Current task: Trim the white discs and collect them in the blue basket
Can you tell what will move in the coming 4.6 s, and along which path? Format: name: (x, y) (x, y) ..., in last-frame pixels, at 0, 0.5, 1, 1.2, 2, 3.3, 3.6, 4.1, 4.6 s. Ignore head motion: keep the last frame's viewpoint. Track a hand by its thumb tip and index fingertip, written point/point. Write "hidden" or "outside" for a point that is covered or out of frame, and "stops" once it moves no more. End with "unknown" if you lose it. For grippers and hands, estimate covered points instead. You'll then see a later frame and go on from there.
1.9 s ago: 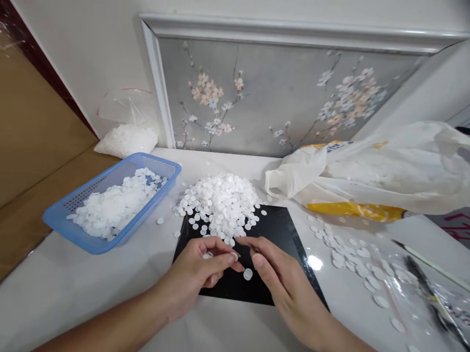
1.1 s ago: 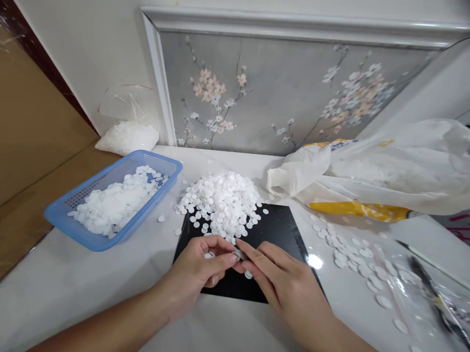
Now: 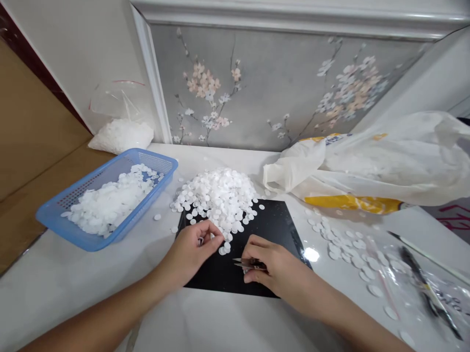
small metal thread snips: (250, 265) (257, 249) (242, 256) (250, 253) (252, 254) (246, 237) (251, 225) (239, 235) (244, 227)
left hand: (223, 236)/(222, 244) (220, 256)/(228, 256) (221, 256)/(227, 255) (221, 256)/(231, 253) (229, 253)/(226, 262) (219, 253)/(223, 253) (219, 250)/(219, 254) (207, 240)/(209, 243) (216, 241)/(215, 248)
right hand: (248, 271)/(247, 274) (244, 248)/(245, 255) (238, 255)/(239, 268) (245, 255)/(252, 268) (247, 264)/(250, 265) (235, 243)/(242, 251) (241, 232)/(245, 235) (233, 237)/(243, 248) (239, 231)/(253, 240)

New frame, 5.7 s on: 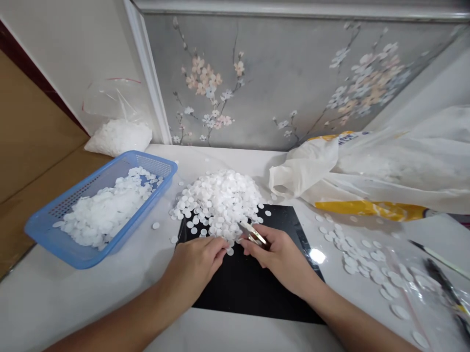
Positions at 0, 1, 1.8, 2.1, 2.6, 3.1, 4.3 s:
small metal thread snips: (253, 235) (239, 263) (251, 237) (243, 247) (253, 238) (249, 240) (238, 235)
handful of white discs: hidden (197, 252) hidden hidden (207, 257) (210, 259) hidden
left hand: (221, 250)/(227, 254) (207, 232)/(208, 251) (230, 273)/(228, 269) (230, 274)/(228, 267) (228, 255)/(221, 256) (225, 256)/(229, 257) (212, 233)/(204, 249)
right hand: (243, 241)/(249, 248) (237, 266)/(237, 275) (244, 247)/(239, 245) (237, 250)/(238, 259) (241, 244)/(243, 249) (239, 246)/(242, 253) (233, 238)/(242, 247)

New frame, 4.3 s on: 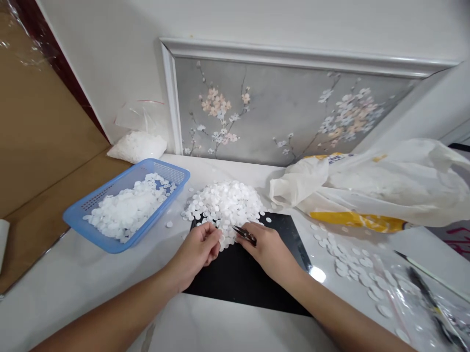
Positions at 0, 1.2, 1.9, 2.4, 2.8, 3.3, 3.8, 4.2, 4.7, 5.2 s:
small metal thread snips: (245, 235) (256, 241) (250, 230) (249, 243) (252, 240) (253, 234) (247, 234) (255, 239) (243, 235) (248, 238)
handful of white discs: hidden (219, 252) (204, 239) (207, 239) (210, 239) (209, 240) (210, 239) (210, 245) hidden hidden
left hand: (224, 229)/(216, 242) (239, 243)/(233, 256) (217, 231)/(205, 231) (235, 234)/(238, 241) (234, 235)/(233, 239) (234, 238)/(233, 237) (232, 237)/(228, 240) (221, 233)/(213, 236) (216, 219)/(218, 234) (223, 228)/(227, 234)
right hand: (240, 237)/(249, 245) (243, 233)/(249, 245) (241, 231)/(240, 233) (238, 241)/(239, 245) (237, 242)/(242, 248) (240, 231)/(243, 243) (236, 241)/(238, 245) (241, 236)/(247, 239) (236, 235)/(236, 237) (244, 239)/(247, 248)

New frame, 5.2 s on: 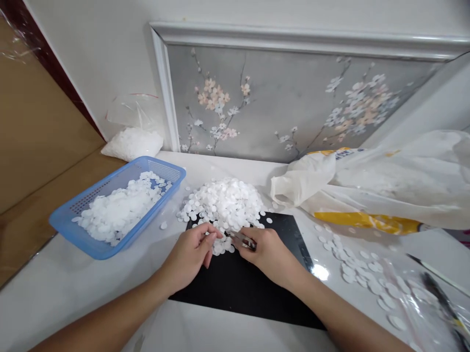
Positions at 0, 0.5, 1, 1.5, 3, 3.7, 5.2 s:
small metal thread snips: (245, 241) (249, 239) (255, 243) (259, 250) (254, 246) (317, 253) hidden
left hand: (217, 230)/(223, 237) (225, 253)/(234, 251) (229, 239)/(234, 256) (231, 244)/(235, 253) (232, 246)/(227, 259) (216, 246)/(208, 243) (220, 255)/(202, 279)
right hand: (241, 242)/(244, 251) (239, 239)/(237, 239) (236, 244)/(250, 255) (236, 248)/(236, 253) (240, 245)/(244, 254) (291, 250)/(294, 257) unknown

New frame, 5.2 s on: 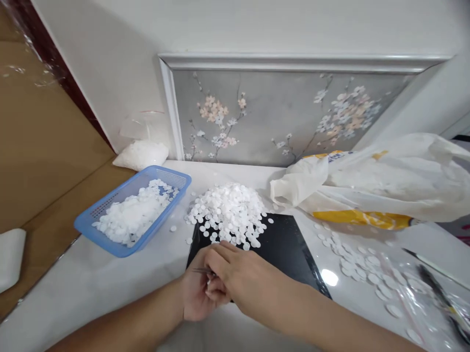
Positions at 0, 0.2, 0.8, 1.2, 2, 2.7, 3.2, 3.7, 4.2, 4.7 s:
small metal thread snips: hidden (212, 259) (272, 263) (272, 267) (255, 267) (255, 268) (256, 269) (257, 266) (255, 292) (255, 264)
left hand: (228, 250)/(212, 272) (225, 241)/(211, 261) (178, 207)/(181, 217) (259, 273)/(258, 279) (252, 262)/(250, 264) (253, 265)/(252, 269) (254, 268)/(254, 270) (255, 271)/(256, 272) (213, 216)/(209, 231) (230, 257)/(235, 260)

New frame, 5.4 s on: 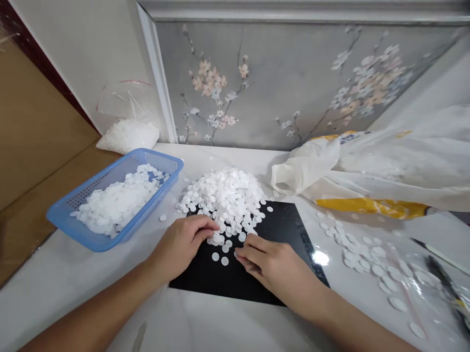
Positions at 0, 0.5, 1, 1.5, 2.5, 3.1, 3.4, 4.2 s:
small metal thread snips: (255, 248) (260, 241) (244, 256) (244, 250) (245, 239) (244, 232) (236, 239) (245, 236)
left hand: (210, 230)/(220, 233) (207, 235)/(215, 244) (214, 258)/(214, 259) (217, 235)/(221, 235) (218, 238)/(213, 238) (215, 234)/(215, 236) (216, 243)/(215, 252) (215, 245)/(212, 253)
right hand: (248, 258)/(240, 263) (242, 247)/(239, 251) (239, 256)/(233, 263) (232, 248)/(224, 254) (233, 239)/(231, 246) (237, 237)/(230, 240) (232, 240)/(228, 249) (232, 245)/(235, 252)

